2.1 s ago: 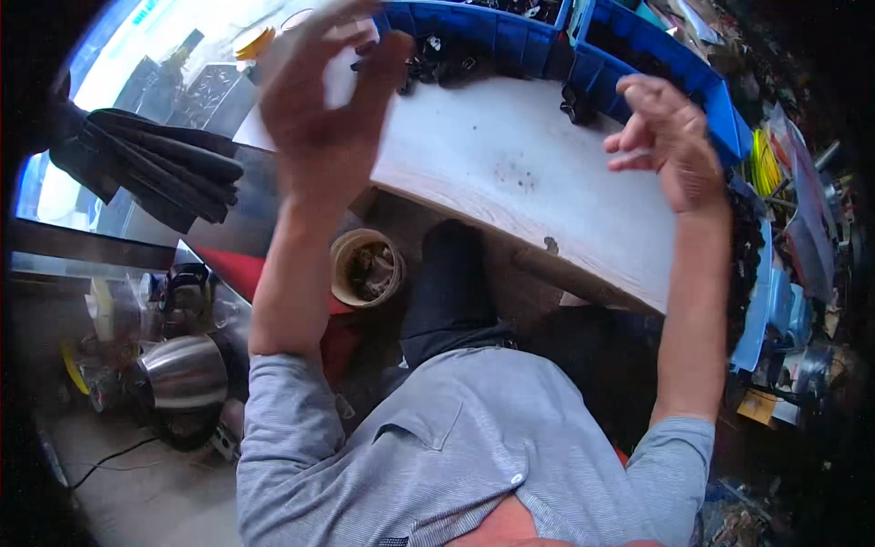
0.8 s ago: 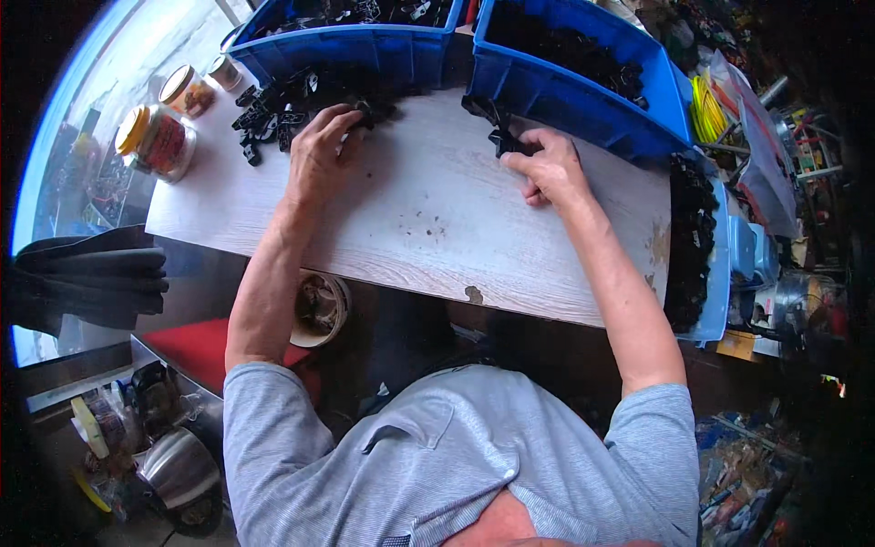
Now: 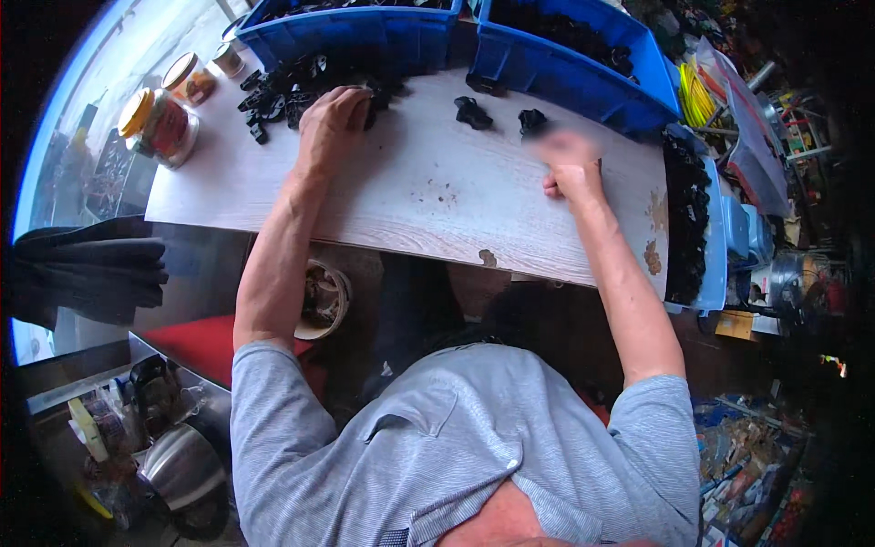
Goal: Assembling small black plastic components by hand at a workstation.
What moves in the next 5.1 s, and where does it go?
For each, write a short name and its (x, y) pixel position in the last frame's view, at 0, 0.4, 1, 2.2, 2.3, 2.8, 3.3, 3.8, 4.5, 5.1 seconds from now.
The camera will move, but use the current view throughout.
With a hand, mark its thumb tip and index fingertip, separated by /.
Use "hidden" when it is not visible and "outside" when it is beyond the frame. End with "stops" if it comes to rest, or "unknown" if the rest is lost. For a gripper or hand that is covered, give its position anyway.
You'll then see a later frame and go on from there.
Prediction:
black plastic housing: (532, 122) (532, 122) (532, 122) (522, 109) (523, 108) (512, 101) (522, 108) (512, 150) (504, 152) (503, 150)
left hand: (360, 102)/(364, 90) (370, 107)/(371, 97) (363, 127)/(364, 111) (375, 136)/(380, 119) (375, 135)/(380, 118) (371, 137)/(377, 116) (396, 131)/(398, 109) (494, 162)/(514, 138) (494, 167)/(503, 141) (500, 169)/(505, 141)
right hand: (534, 144)/(539, 144) (526, 140)/(537, 140) (518, 128)/(524, 132) (526, 119)/(539, 115) (526, 120)/(538, 115) (515, 116)/(529, 104) (522, 124)/(531, 133) (525, 151)/(534, 166) (521, 146)/(526, 159) (517, 142)/(522, 161)

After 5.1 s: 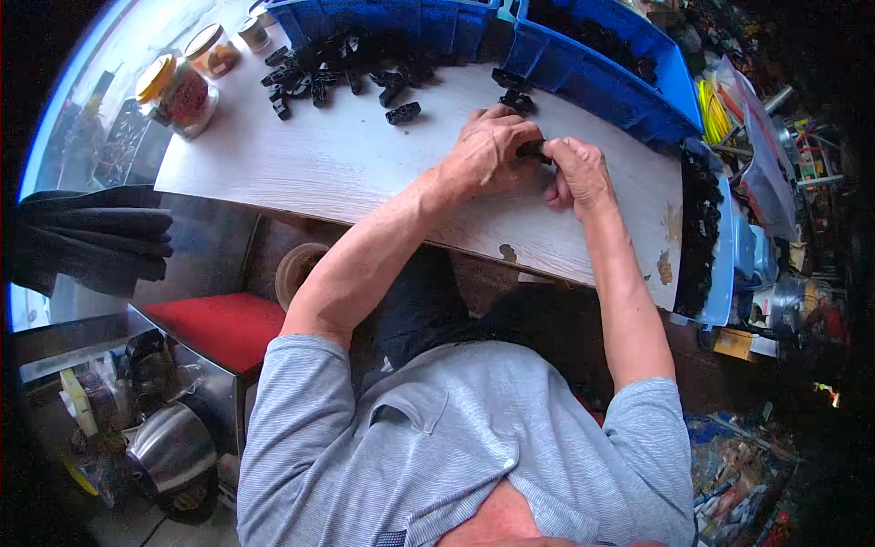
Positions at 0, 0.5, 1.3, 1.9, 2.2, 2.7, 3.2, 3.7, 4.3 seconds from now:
black plastic housing: (533, 148) (530, 141) (535, 145) (514, 155) (507, 155) (518, 150) (516, 153) (529, 148) (674, 200)
black plastic insert: (402, 112) (402, 112) (402, 112) (402, 112) (415, 115) (501, 155) (506, 160) hidden hidden
left hand: (526, 166)/(533, 140) (534, 157)/(534, 136) (522, 140)/(534, 121) (482, 133)/(480, 119) (409, 132)/(414, 108) (487, 156)/(501, 141) (483, 173)/(503, 156) (403, 99)/(401, 83) (407, 111)/(408, 97)
right hand: (545, 141)/(549, 161) (545, 139)/(550, 161) (545, 127)/(541, 141) (517, 162)/(518, 149) (500, 162)/(512, 149) (506, 168)/(504, 156) (506, 170)/(503, 158) (541, 156)/(547, 155) (546, 154)/(557, 153)

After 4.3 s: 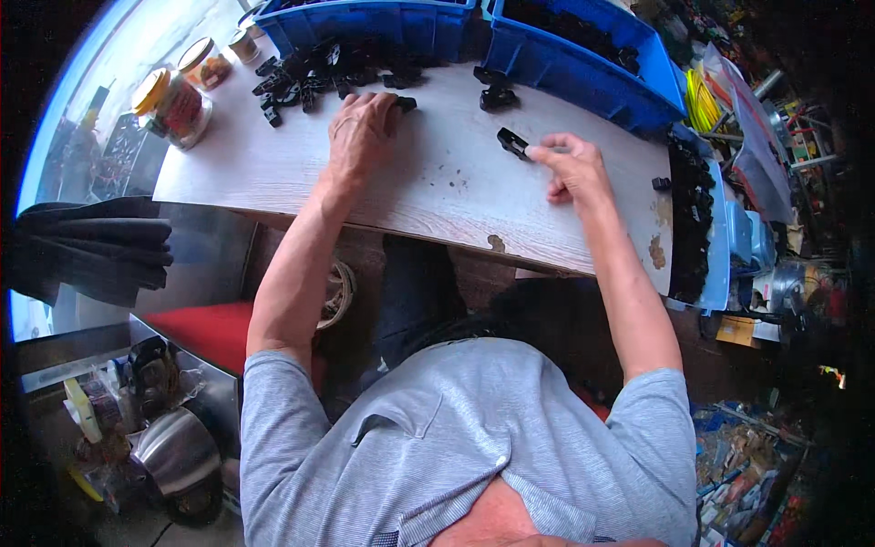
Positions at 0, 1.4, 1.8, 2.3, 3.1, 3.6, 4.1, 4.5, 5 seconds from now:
black plastic housing: (514, 142) (482, 136) (477, 145) (472, 145) (461, 152) (464, 154) (540, 131) hidden hidden
black plastic insert: (403, 104) (462, 122) (474, 131) (474, 137) (458, 151) hidden hidden hidden hidden
black plastic insert: hidden hidden hidden hidden hidden hidden (408, 74) (407, 87) (406, 102)
left hand: (394, 112)/(395, 99) (454, 135)/(456, 117) (458, 144)/(467, 123) (460, 147)/(468, 127) (440, 163)/(460, 142) (440, 176)/(460, 147) (392, 94)/(398, 80) (444, 103)/(445, 78) (491, 116)/(487, 106)
right hand: (532, 147)/(543, 146) (498, 144)/(502, 131) (489, 152)/(481, 129) (482, 158)/(473, 140) (470, 165)/(463, 149) (467, 165)/(463, 153) (543, 141)/(550, 138) (629, 137)/(635, 138) (509, 123)/(513, 109)

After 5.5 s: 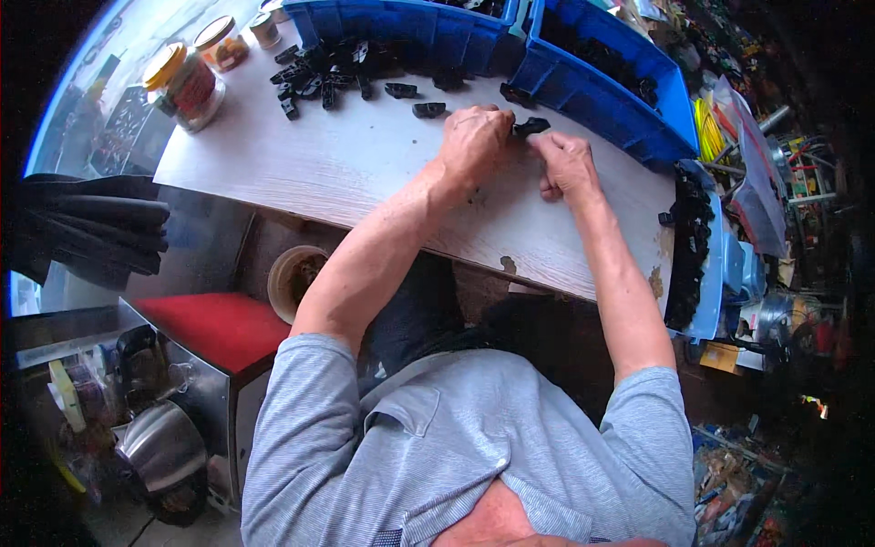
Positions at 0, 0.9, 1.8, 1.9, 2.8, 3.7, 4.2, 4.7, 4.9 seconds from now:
black plastic housing: (529, 129) (527, 141) (522, 165) (523, 166) (526, 166) (527, 171) (536, 175) (524, 167) (544, 160)
black plastic housing: hidden (555, 128) (525, 134) stops
black plastic insert: (429, 109) (429, 109) (443, 116) (447, 118) (520, 166) (519, 170) hidden hidden hidden
left hand: (511, 139)/(503, 131) (495, 122)/(501, 107) (435, 126)/(431, 117) (439, 129)/(434, 119) (499, 174)/(525, 158) (496, 180)/(525, 162) (499, 185)/(535, 163) (470, 137)/(481, 114) (397, 97)/(400, 74)
right hand: (528, 136)/(532, 151) (539, 132)/(540, 137) (526, 172)/(532, 150) (525, 174)/(530, 150) (521, 174)/(520, 163) (526, 186)/(518, 167) (523, 185)/(517, 167) (522, 178)/(525, 167) (539, 167)/(545, 163)

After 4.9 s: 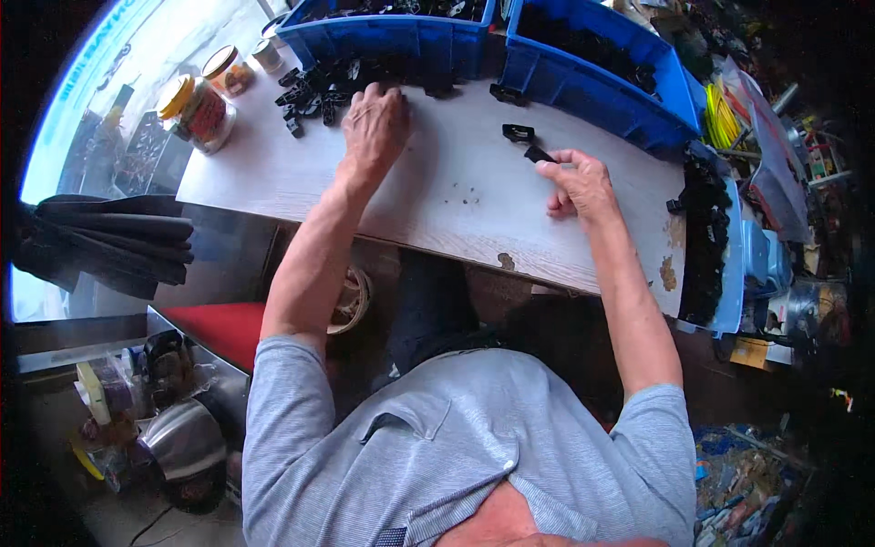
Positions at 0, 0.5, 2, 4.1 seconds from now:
black plastic housing: (539, 156) (667, 175) hidden hidden
black plastic housing: (518, 133) (518, 133) (499, 143) (651, 164)
black plastic insert: (394, 94) (426, 115) (467, 131) hidden
black plastic insert: (439, 86) (439, 86) (439, 86) (437, 121)
left hand: (396, 108)/(396, 86) (419, 143)/(429, 115) (463, 148)/(460, 124) (441, 140)/(437, 131)
right hand: (538, 164)/(546, 160) (666, 162)/(668, 168) (495, 140)/(517, 153) (646, 158)/(650, 162)

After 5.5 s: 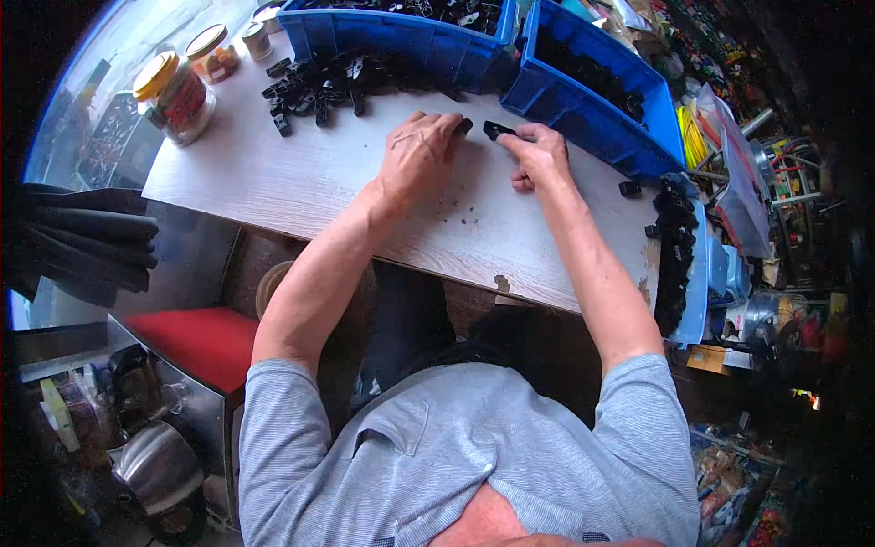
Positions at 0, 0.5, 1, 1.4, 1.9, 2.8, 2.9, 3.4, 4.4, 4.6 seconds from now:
black plastic insert: (462, 127) (479, 132) (487, 142) (484, 145) hidden hidden hidden hidden hidden hidden
left hand: (452, 141)/(459, 124) (468, 144)/(474, 120) (474, 151)/(486, 134) (462, 147)/(487, 134) (464, 148)/(489, 138) (464, 165)/(466, 140) (467, 165)/(471, 147) (451, 158)/(462, 142) (444, 143)/(444, 129) (443, 142)/(445, 124)
right hand: (503, 134)/(515, 132) (489, 153)/(494, 156) (489, 153)/(490, 138) (489, 157)/(486, 141) (486, 162)/(485, 144) (619, 194)/(620, 200) (662, 217)/(663, 227) (665, 238)/(664, 238) (648, 232)/(652, 231) (648, 234)/(651, 234)

